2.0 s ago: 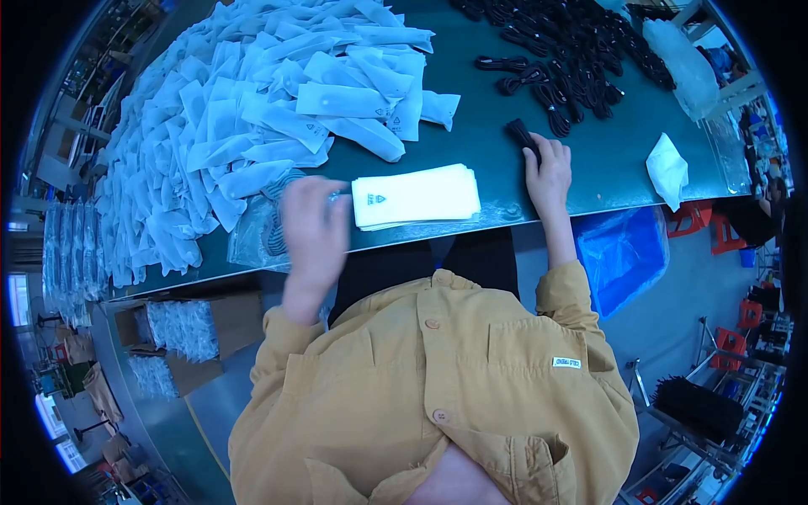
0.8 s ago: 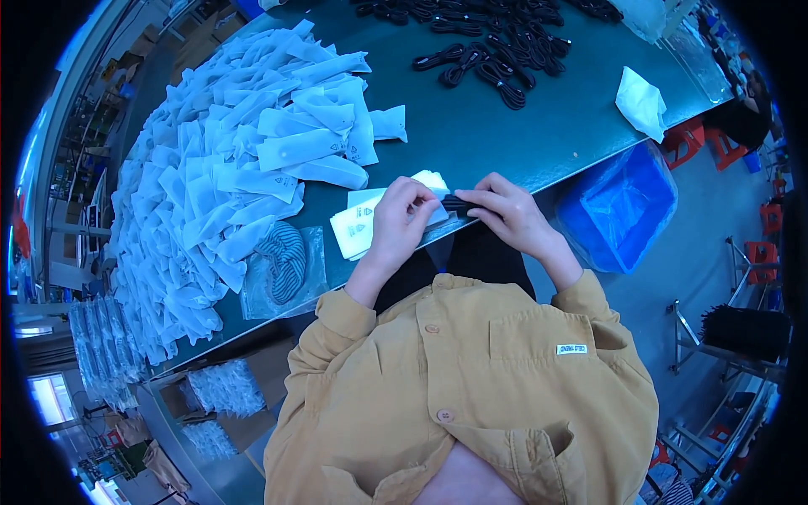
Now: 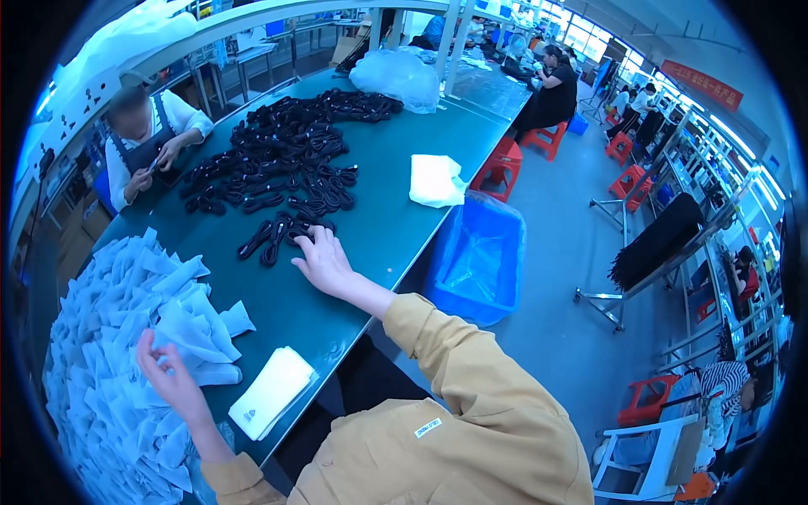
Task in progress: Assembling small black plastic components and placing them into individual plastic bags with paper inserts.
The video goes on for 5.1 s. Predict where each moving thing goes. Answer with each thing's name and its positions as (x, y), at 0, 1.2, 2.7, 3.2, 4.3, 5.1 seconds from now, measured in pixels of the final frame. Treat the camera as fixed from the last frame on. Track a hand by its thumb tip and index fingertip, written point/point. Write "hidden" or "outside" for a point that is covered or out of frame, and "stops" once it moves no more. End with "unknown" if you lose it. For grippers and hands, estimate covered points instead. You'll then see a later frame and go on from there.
coiled black cable: hidden hidden (307, 223) (321, 263) (270, 344) hidden
coiled black cable: (274, 244) (274, 244) (274, 244) (274, 244) (274, 244) (287, 293)
frosted plastic bag: (273, 391) (273, 392) (173, 342) (173, 342) (173, 342) hidden
frosted plastic bag: hidden hidden (269, 393) (273, 393) (279, 380) (183, 339)
left hand: (166, 343)/(155, 334) (288, 369)/(286, 370) (290, 369)/(282, 363) (294, 367)/(290, 368) (260, 352)/(258, 350) (304, 370)/(296, 368)
right hand: (300, 255)/(300, 239) (335, 350)/(322, 340) (304, 239)/(306, 224) (320, 265)/(320, 257) (287, 344)/(276, 333) (299, 291)/(293, 281)

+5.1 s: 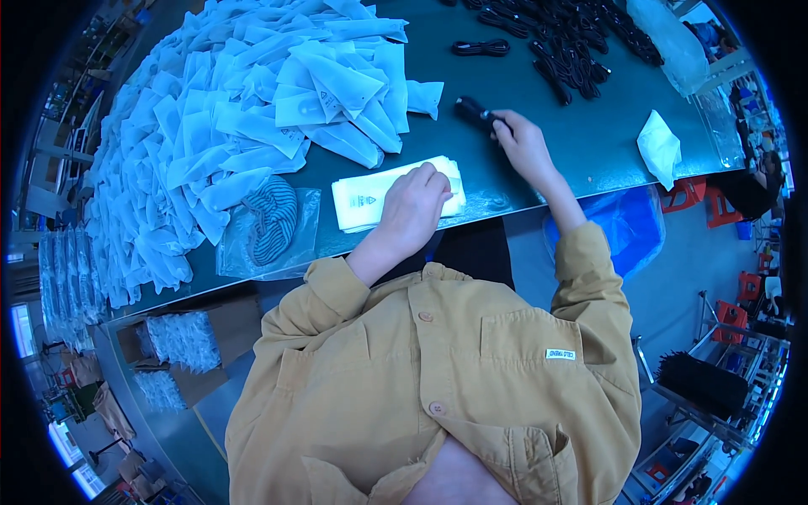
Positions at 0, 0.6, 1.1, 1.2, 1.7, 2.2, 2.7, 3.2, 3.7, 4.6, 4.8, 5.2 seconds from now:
coiled black cable: (481, 116) (484, 191) (490, 182) (480, 187) (491, 184) (445, 187) (489, 155) (485, 152) (494, 177) (491, 202) (491, 205) (485, 213)
frosted plastic bag: (396, 193) (397, 193) (398, 189) (396, 189) (396, 191) (394, 192) (401, 192) (405, 192) (411, 184) (412, 195) stops
left hand: (449, 196)/(443, 188) (442, 183)/(440, 182) (430, 188)/(428, 185) (426, 184)/(424, 182) (427, 182)/(428, 178) (416, 180)/(420, 173) (430, 180)/(426, 178) (431, 177)/(426, 175) (438, 169)/(434, 169) (450, 178)/(450, 176) (444, 175)/(443, 174) (460, 194)/(457, 194)
right hand: (497, 124)/(494, 111) (504, 202)/(499, 181) (500, 195)/(498, 173) (491, 204)/(490, 181) (497, 201)/(494, 176) (466, 188)/(454, 182) (471, 180)/(466, 172) (464, 184)/(466, 183) (508, 205)/(507, 170) (507, 213)/(489, 199) (495, 213)/(485, 201) (495, 218)/(486, 214)

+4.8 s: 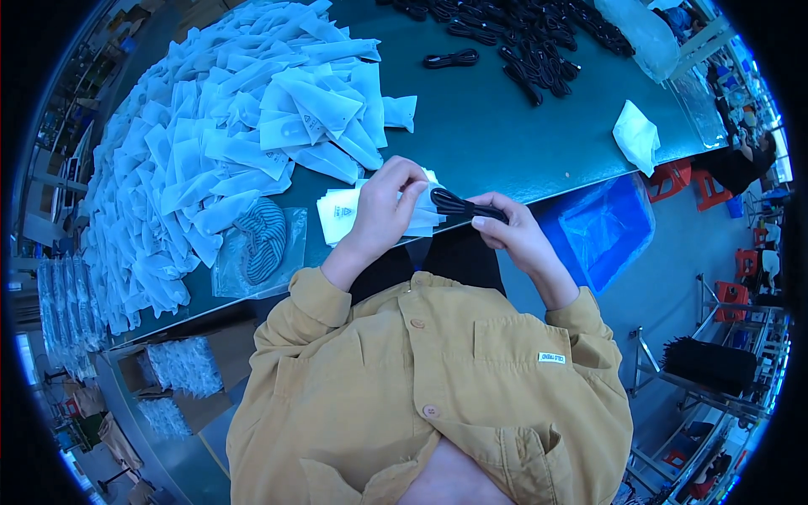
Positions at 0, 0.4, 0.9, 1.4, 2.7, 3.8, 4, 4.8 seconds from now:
coiled black cable: (466, 207) (462, 216) (461, 190) (449, 182) hidden hidden hidden hidden
coiled black cable: (451, 59) (451, 59) (451, 59) (451, 59) (451, 59) (453, 128) (453, 138) (469, 163)
left hand: (421, 185)/(420, 183) (438, 201)/(434, 201) (430, 178)/(424, 176) (425, 161)/(422, 162) (368, 124)/(374, 98) (418, 213)/(411, 190) (417, 206)/(411, 203) (278, 246)/(272, 242)
right hand: (474, 216)/(464, 206) (475, 221)/(467, 219) (461, 203)/(462, 175) (457, 199)/(443, 177) (452, 54)/(460, 31) (466, 136)/(465, 122) (467, 146)/(465, 136) (486, 166)/(475, 160)

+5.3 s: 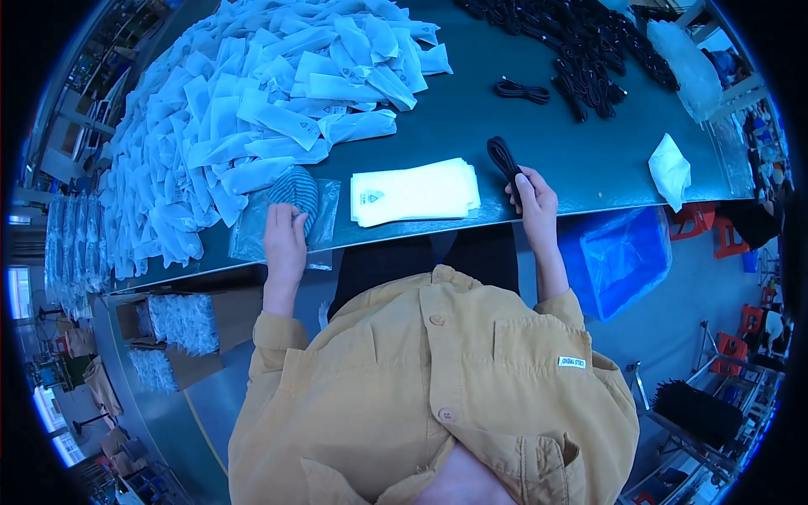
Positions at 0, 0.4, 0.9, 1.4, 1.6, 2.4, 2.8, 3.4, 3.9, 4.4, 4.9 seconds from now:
coiled black cable: (508, 168) (506, 167) (505, 177) (490, 207) (485, 211) (459, 155) (450, 162) hidden hidden hidden hidden
coiled black cable: (521, 91) (521, 91) (521, 91) (521, 91) (521, 91) (521, 91) (521, 91) (521, 91) (521, 91) (505, 129) (493, 192)
frosted plastic bag: (413, 193) (413, 193) (414, 193) (417, 183) (422, 194) (446, 179) (446, 197) (455, 190) (365, 92) stops
left hand: (307, 214)/(297, 215) (376, 195)/(371, 187) (452, 190)/(446, 186) (459, 197)/(456, 192) (468, 197)/(463, 192) (447, 131)/(461, 137) (438, 130)/(458, 134) (446, 134)/(465, 140) (438, 168)/(437, 153) (453, 190)/(448, 187) (452, 185)/(447, 182)
right hand: (518, 175)/(510, 166) (517, 175)/(510, 165) (508, 191)/(504, 176) (500, 211)/(496, 195) (488, 213)/(487, 200) (469, 179)/(473, 161) (462, 190)/(468, 175) (465, 178)/(476, 173) (517, 85)/(522, 80) (518, 131)/(522, 124) (508, 202)/(508, 187)

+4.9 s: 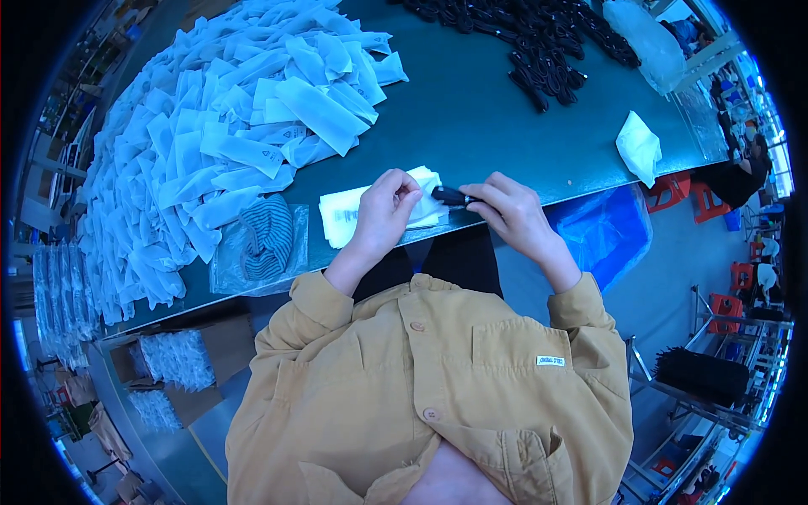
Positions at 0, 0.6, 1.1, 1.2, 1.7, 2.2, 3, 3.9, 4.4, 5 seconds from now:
coiled black cable: (458, 198) (492, 202) hidden hidden hidden hidden hidden hidden hidden hidden
coiled black cable: hidden hidden hidden hidden hidden hidden (485, 124) (455, 205) (487, 189) (483, 165)
frosted plastic bag: (381, 206) (409, 201) (411, 203) (416, 207) (413, 197) (372, 132) (354, 113) stops
frosted plastic bag: hidden hidden hidden hidden hidden (384, 210) (384, 210) (382, 213) (385, 212) (389, 191)
left hand: (418, 194)/(412, 192) (414, 192)/(410, 191) (408, 177)/(401, 177) (412, 181)/(406, 179) (400, 156)/(414, 142) (324, 105)/(331, 93) (424, 217)/(419, 190) (417, 194)/(416, 192) (408, 192)/(405, 189) (411, 182)/(405, 180)
right hand: (476, 204)/(474, 189) (450, 206)/(446, 194) (438, 208)/(437, 198) (438, 208)/(439, 194) (430, 184)/(440, 179) (481, 95)/(480, 83) (488, 131)/(494, 98) (469, 222)/(474, 209) (496, 201)/(504, 186) (482, 183)/(488, 165)

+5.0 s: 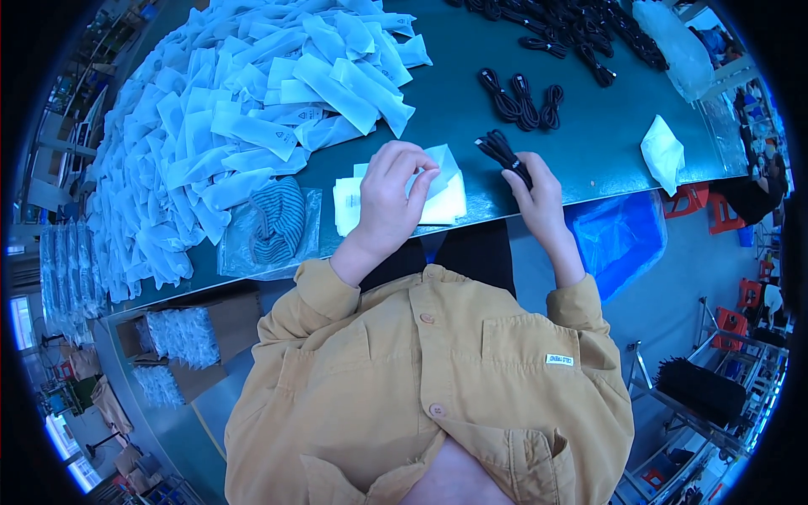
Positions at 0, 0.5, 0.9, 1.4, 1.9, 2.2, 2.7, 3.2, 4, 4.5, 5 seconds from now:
coiled black cable: (505, 158) (480, 200) (487, 192) hidden hidden hidden hidden hidden hidden hidden hidden
coiled black cable: (497, 95) (497, 95) (497, 95) (497, 94) (486, 120) (492, 185) (478, 213) hidden hidden hidden hidden
coiled black cable: (524, 101) (524, 101) (524, 101) (524, 101) (524, 101) (524, 101) (524, 101) (526, 98) (503, 167) (489, 198) (475, 209)
frosted plastic bag: (407, 179) (407, 180) (412, 194) (355, 96) (378, 103) (378, 103) (378, 103) hidden hidden hidden hidden
frosted plastic bag: hidden hidden hidden (400, 201) (397, 201) (399, 202) (410, 191) (333, 74) (311, 149) stops
frosted plastic bag: hidden hidden hidden hidden hidden hidden hidden (400, 201) (401, 194) (401, 191) (407, 185)
left hand: (430, 171)/(424, 168) (451, 181)/(447, 178) (461, 175)/(455, 172) (313, 67)/(312, 57) (442, 193)/(435, 192) (435, 187)/(432, 185) (454, 201)/(451, 199) (335, 84)/(326, 74) (451, 198)/(445, 194) (441, 189)/(440, 188) (446, 192)/(442, 189)
right hand: (503, 176)/(510, 158) (497, 209)/(497, 189) (480, 202)/(483, 179) (502, 115)/(506, 96) (499, 129)/(507, 126) (516, 197)/(517, 195) (489, 218)/(484, 202) (519, 108)/(528, 93) (512, 168)/(505, 165) (494, 211)/(501, 188) (489, 218)/(489, 196)

